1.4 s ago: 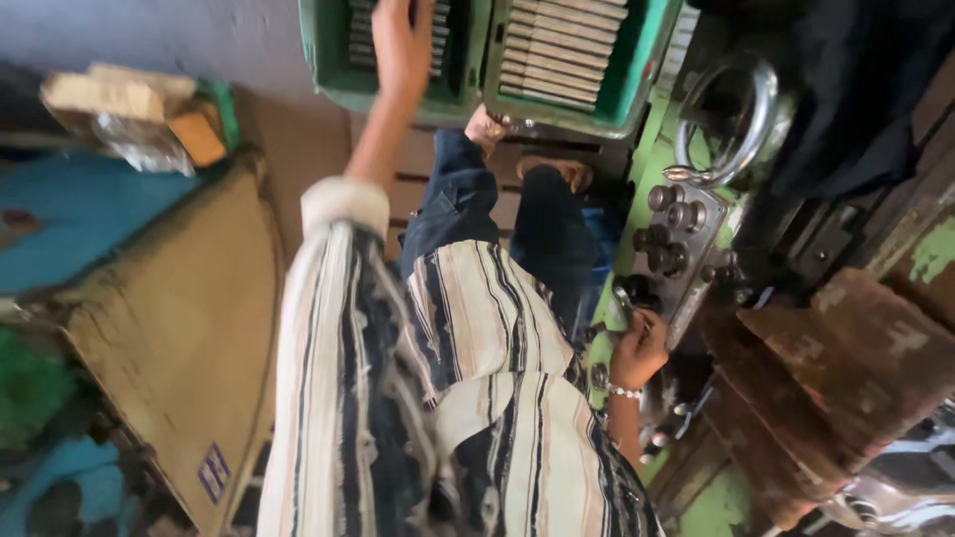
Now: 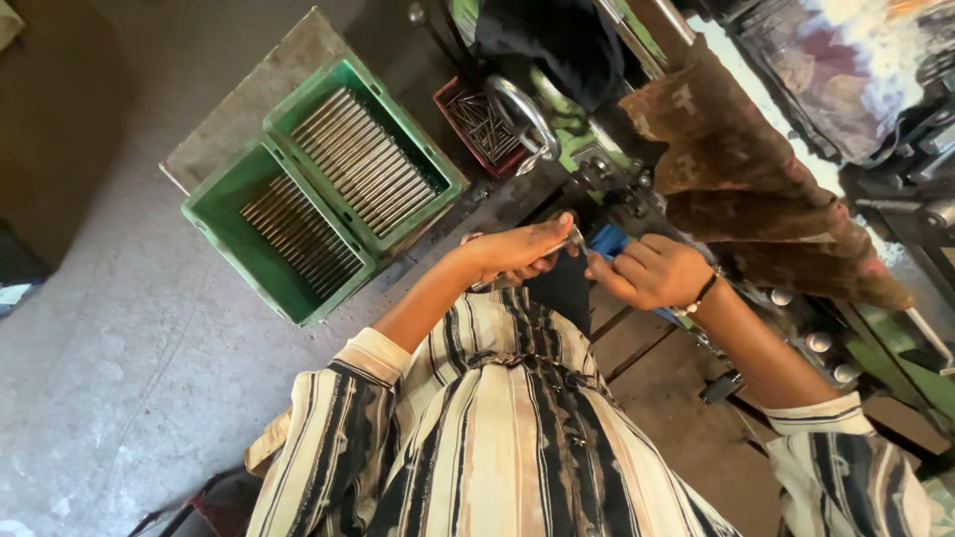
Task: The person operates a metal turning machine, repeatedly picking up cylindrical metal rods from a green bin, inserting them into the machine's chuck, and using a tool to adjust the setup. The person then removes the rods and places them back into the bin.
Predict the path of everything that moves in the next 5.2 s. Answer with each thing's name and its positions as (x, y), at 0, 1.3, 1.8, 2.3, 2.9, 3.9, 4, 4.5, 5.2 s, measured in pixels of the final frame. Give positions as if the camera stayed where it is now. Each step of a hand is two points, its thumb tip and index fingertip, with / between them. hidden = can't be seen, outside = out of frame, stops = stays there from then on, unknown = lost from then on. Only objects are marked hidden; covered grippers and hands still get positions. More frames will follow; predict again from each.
steel rod: hidden hidden hidden outside outside outside outside (898, 55) (902, 19)
steel rod: (530, 260) (610, 251) (613, 272) (644, 247) (799, 202) (869, 58) (873, 52) outside outside
round steel drive dog with clamp screw: (576, 240) (610, 251) (618, 272) (684, 195) (829, 187) outside outside outside outside
round steel drive dog with clamp screw: hidden hidden hidden hidden outside outside outside (795, 13) (778, 2)
left hand: (570, 219)/(572, 257) (602, 270)/(601, 232) (606, 291)/(614, 255) (657, 174)/(631, 228) (822, 220)/(769, 230) (886, 13)/(881, 10) (869, 6)/(865, 6) (852, 3)/(852, 4) outside
right hand: (592, 269)/(599, 257) (667, 275)/(636, 277) (624, 265)/(609, 295) (745, 244)/(752, 238) (835, 235)/(861, 235) outside outside outside outside

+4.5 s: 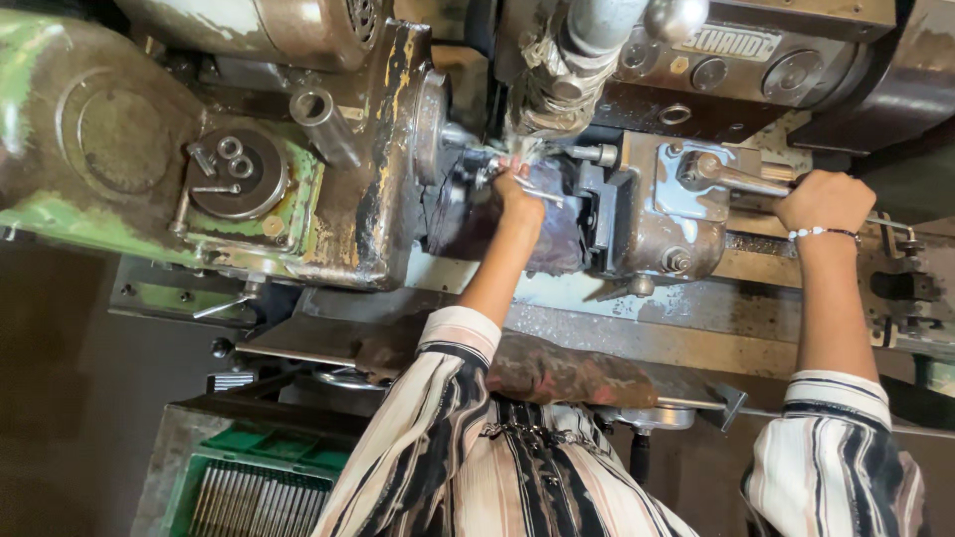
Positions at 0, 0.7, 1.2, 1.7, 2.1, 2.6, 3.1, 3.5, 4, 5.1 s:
steel rod: (537, 192) (520, 172) (525, 166) (527, 161) (524, 161) (491, 201) (262, 415) (295, 485) (294, 524) hidden
steel rod: (504, 155) (510, 151) (523, 148) (525, 143) (524, 143) (527, 156) (527, 156) (527, 156) (527, 156) hidden
round steel drive dog with clamp screw: (483, 175) (467, 175) (469, 178) (468, 174) (466, 173) (468, 159) (289, 381) (323, 446) (344, 449) (329, 490)
steel tailstock lever with black knob: (751, 182) (753, 181) (756, 183) (749, 192) (747, 192) (774, 198) (774, 198) (774, 198) (774, 198) hidden
left hand: (506, 155)/(507, 154) (488, 146)/(487, 146) (487, 143)/(493, 145) (485, 137)/(492, 138) (488, 141)/(491, 140) (488, 157)/(487, 157) (308, 375)/(303, 378) (336, 437)/(338, 445) (350, 455)/(340, 462) (325, 473)/(332, 483)
right hand: (785, 197)/(809, 200) (783, 200)/(810, 201) (786, 197)/(812, 201) (775, 223)/(798, 224) (781, 219)/(798, 222) (899, 395)/(896, 384) (612, 390)/(622, 390) (450, 416)/(452, 409) (387, 422)/(384, 434) (289, 503)/(314, 503)

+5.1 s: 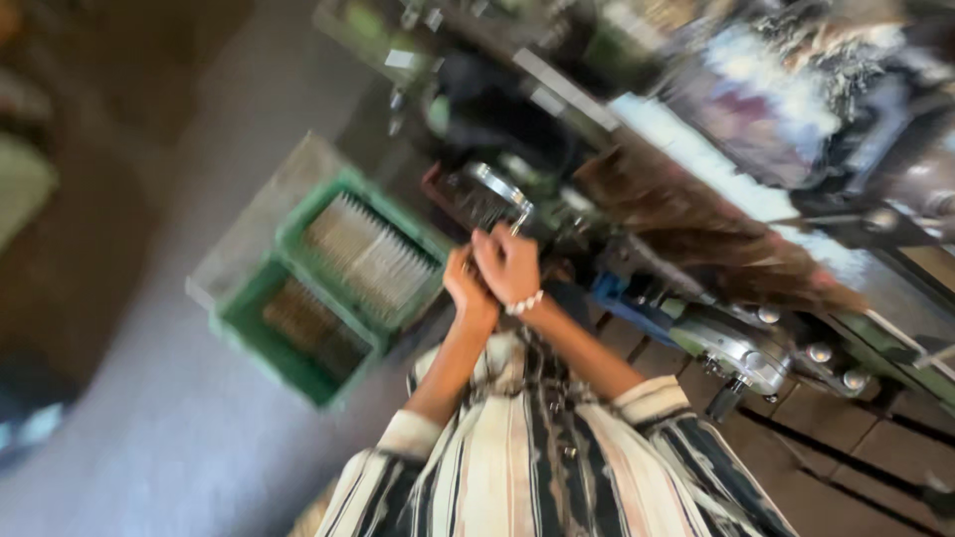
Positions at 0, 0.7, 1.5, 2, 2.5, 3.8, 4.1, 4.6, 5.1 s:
steel rod: hidden hidden hidden hidden hidden (543, 288) (547, 285) (558, 289) (599, 316)
round steel drive dog with clamp screw: (476, 261) (528, 273) (592, 353) (618, 373) (608, 379) (547, 286) (550, 285) (559, 286) (627, 270)
left hand: (472, 248)/(474, 260) (474, 275)/(487, 292) (375, 328)/(360, 311) unknown
right hand: (480, 236)/(494, 250) (514, 265)/(522, 264) (586, 351)/(594, 351) (613, 368)/(625, 372) (607, 374)/(616, 374) (568, 309)/(585, 302) (574, 316)/(593, 302) (610, 287)/(600, 312) (685, 292)/(684, 292)

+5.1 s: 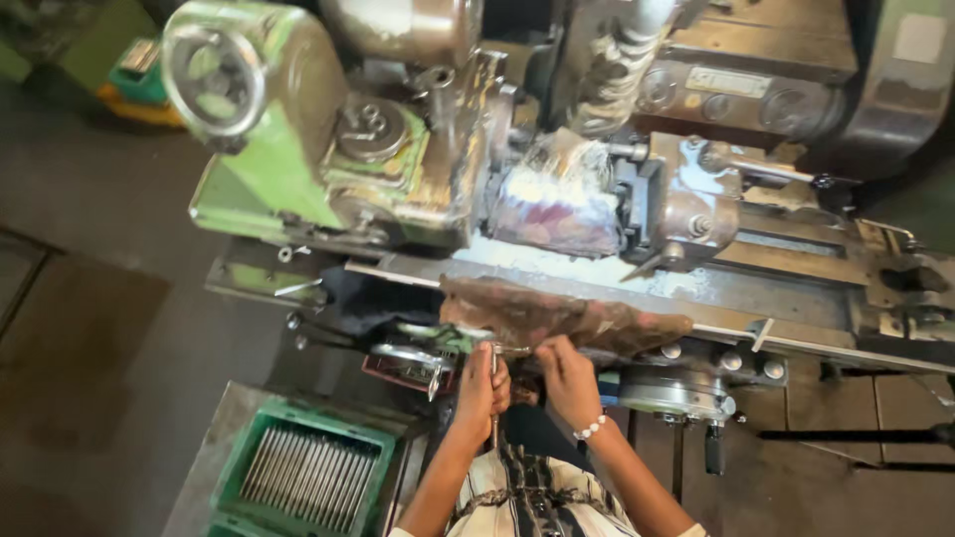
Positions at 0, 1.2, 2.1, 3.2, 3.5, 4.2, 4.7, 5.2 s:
steel rod: (494, 397) (582, 223) (585, 190) (573, 171) (571, 172) (571, 166) stops
round steel drive dog with clamp screw: (495, 351) (583, 217) (548, 178) (528, 186) stops
steel tailstock lever with black knob: (768, 170) (768, 170) (749, 184) stops
left hand: (483, 343)/(499, 357) (608, 224)/(597, 244) (566, 164)/(565, 167) (553, 167)/(550, 167) (552, 164)/(548, 165) (544, 162)/(547, 164) stops
right hand: (542, 347)/(544, 348) (626, 220)/(635, 230) (769, 195)/(796, 189) (778, 193)/(799, 192) (779, 190)/(800, 190) (781, 191)/(798, 190) (770, 206)/(792, 209) (775, 207)/(789, 209)

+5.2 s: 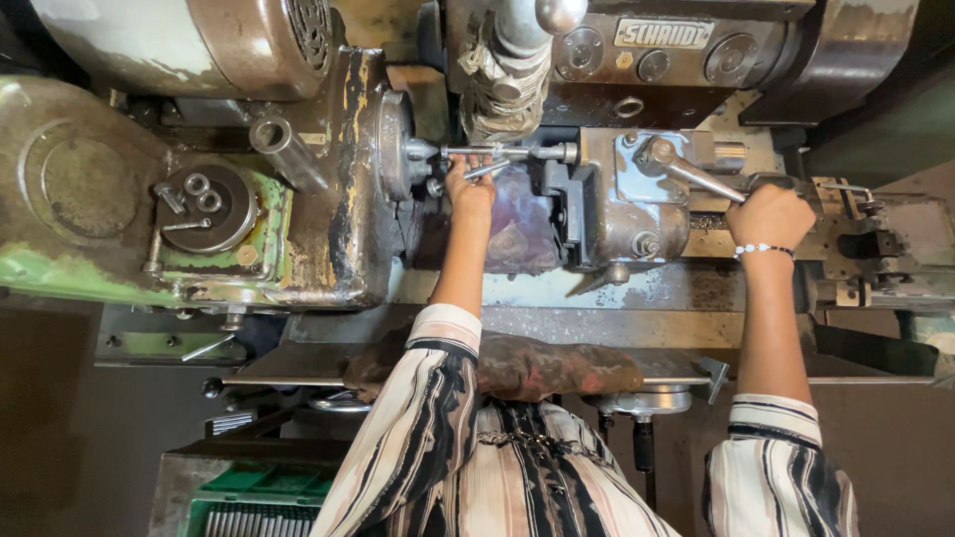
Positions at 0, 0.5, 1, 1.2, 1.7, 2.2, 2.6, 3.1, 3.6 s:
steel rod: (485, 170) (484, 176) (368, 318) (280, 425) outside outside outside outside outside
round steel drive dog with clamp screw: (434, 188) (434, 193) (407, 234) (302, 395) (301, 502) (316, 518) (329, 519) (292, 503) (472, 485)
left hand: (452, 151)/(455, 148) (449, 151)/(453, 153) (429, 245)/(407, 225) (334, 388)/(323, 390) (323, 480)/(325, 491) (323, 521)/outside (318, 533)/outside (286, 509)/(313, 513) (308, 509)/(292, 499)
right hand: (739, 205)/(756, 207) (749, 190)/(795, 190) (626, 382)/(628, 371) (607, 375)/(611, 366) (388, 442)/(382, 456) (368, 475)/(362, 490) (356, 483)/(348, 500) (301, 509)/(312, 500) (464, 478)/(476, 471)

